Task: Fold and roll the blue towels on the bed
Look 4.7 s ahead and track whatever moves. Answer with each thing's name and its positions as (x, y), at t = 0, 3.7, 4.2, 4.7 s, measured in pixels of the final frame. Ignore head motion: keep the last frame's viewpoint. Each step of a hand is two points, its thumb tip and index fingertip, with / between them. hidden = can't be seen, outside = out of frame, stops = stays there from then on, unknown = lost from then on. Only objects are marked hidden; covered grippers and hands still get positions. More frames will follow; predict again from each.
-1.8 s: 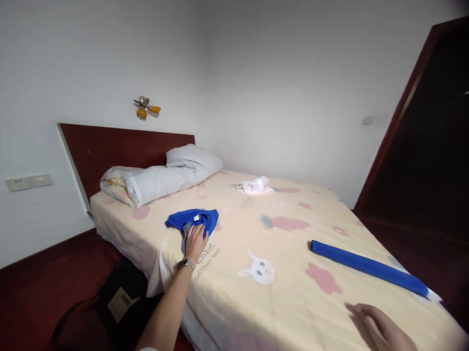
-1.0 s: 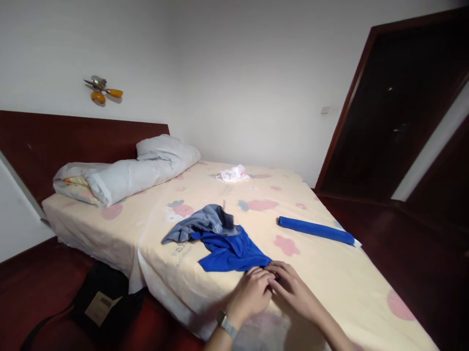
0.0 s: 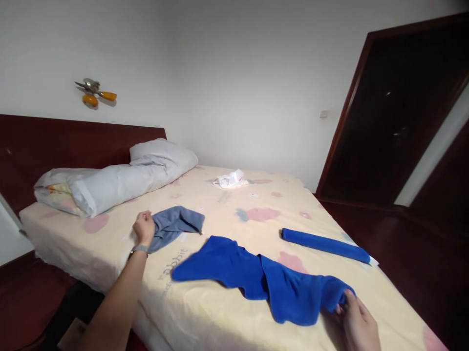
bright blue towel: (262, 279) outside (273, 294) (281, 287)
gray-blue towel: (172, 223) (162, 223) stops
left hand: (148, 213)/(151, 214) (144, 226)/(142, 219) (204, 221)/(203, 226) (203, 224)/(201, 229)

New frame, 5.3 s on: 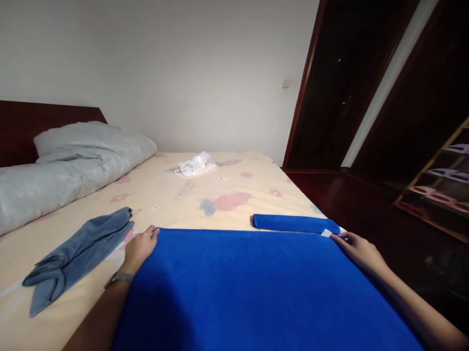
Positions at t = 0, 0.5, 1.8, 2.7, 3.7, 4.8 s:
bright blue towel: (253, 290) (254, 294) (185, 301) (152, 327) (242, 322) (241, 308)
left hand: (158, 230)/(156, 233) (177, 235)/(175, 231) outside outside (166, 215)/(167, 210) (202, 248)/(208, 241)
right hand: (331, 235)/(334, 239) (341, 234)/(336, 236) (171, 223)/(176, 224) (162, 204)/(170, 200) (324, 225)/(310, 221) (280, 246)/(272, 240)

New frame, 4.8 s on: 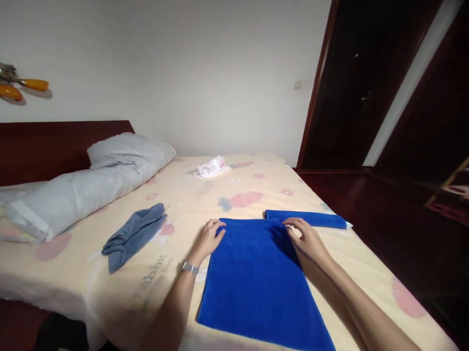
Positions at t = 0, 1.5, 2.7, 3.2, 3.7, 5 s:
right hand: (288, 232)/(282, 229) (310, 307)/(306, 309) (314, 318)/(311, 300) (273, 336)/(271, 306) (294, 338)/(288, 307) (318, 316)/(308, 300)

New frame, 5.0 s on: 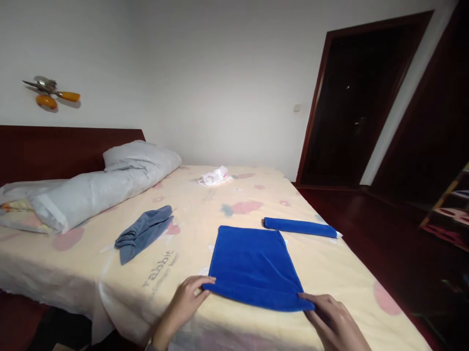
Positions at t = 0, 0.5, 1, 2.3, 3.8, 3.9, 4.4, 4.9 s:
bright blue towel: (254, 268) (255, 275) (254, 275) (254, 273) (253, 267) (254, 266) (253, 264) (251, 259)
left hand: (207, 290)/(215, 284) (208, 290)/(212, 281) (213, 282)/(213, 271) (235, 312)/(236, 271) (221, 273)/(226, 262) (223, 303)/(231, 285) (212, 283)/(220, 275) (214, 261)/(214, 253)
right hand: (308, 308)/(300, 295) (318, 317)/(307, 301) (308, 304)/(306, 300) (282, 312)/(278, 276) (294, 302)/(281, 279) (298, 320)/(283, 291) (301, 288)/(291, 286) (288, 272)/(289, 260)

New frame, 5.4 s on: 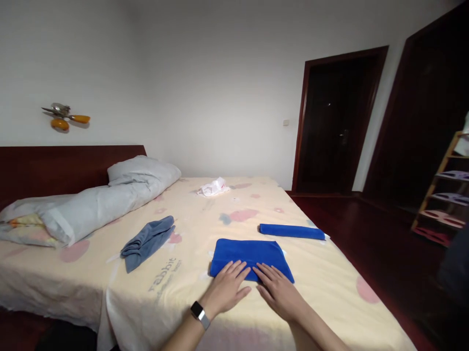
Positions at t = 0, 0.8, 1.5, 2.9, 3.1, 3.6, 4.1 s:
bright blue towel: (251, 258) (250, 254) (248, 252) (247, 236) (246, 234) (249, 234) (281, 220)
left hand: (249, 291)/(253, 268) (225, 275)/(231, 259) (229, 247)/(233, 243) (222, 235)/(221, 232) (222, 233)/(221, 229) (222, 242)/(229, 234) (242, 226)/(253, 221)
right hand: (261, 286)/(253, 268) (284, 277)/(277, 267) (275, 253)/(274, 246) (276, 239)/(273, 235) (277, 241)/(272, 234) (276, 245)/(269, 235) (309, 227)/(304, 218)

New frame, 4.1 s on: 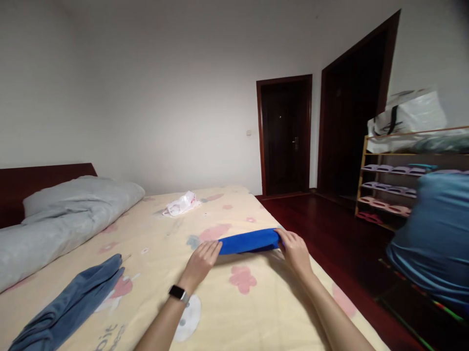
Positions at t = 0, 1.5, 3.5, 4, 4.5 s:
bright blue towel: (248, 241) (264, 234) (267, 248) stops
gray-blue towel: (72, 304) (72, 304) hidden hidden outside
left hand: (209, 252)/(221, 242) (239, 251)/(245, 239) unknown
right hand: (279, 238)/(273, 228) (299, 243)/(293, 232) unknown

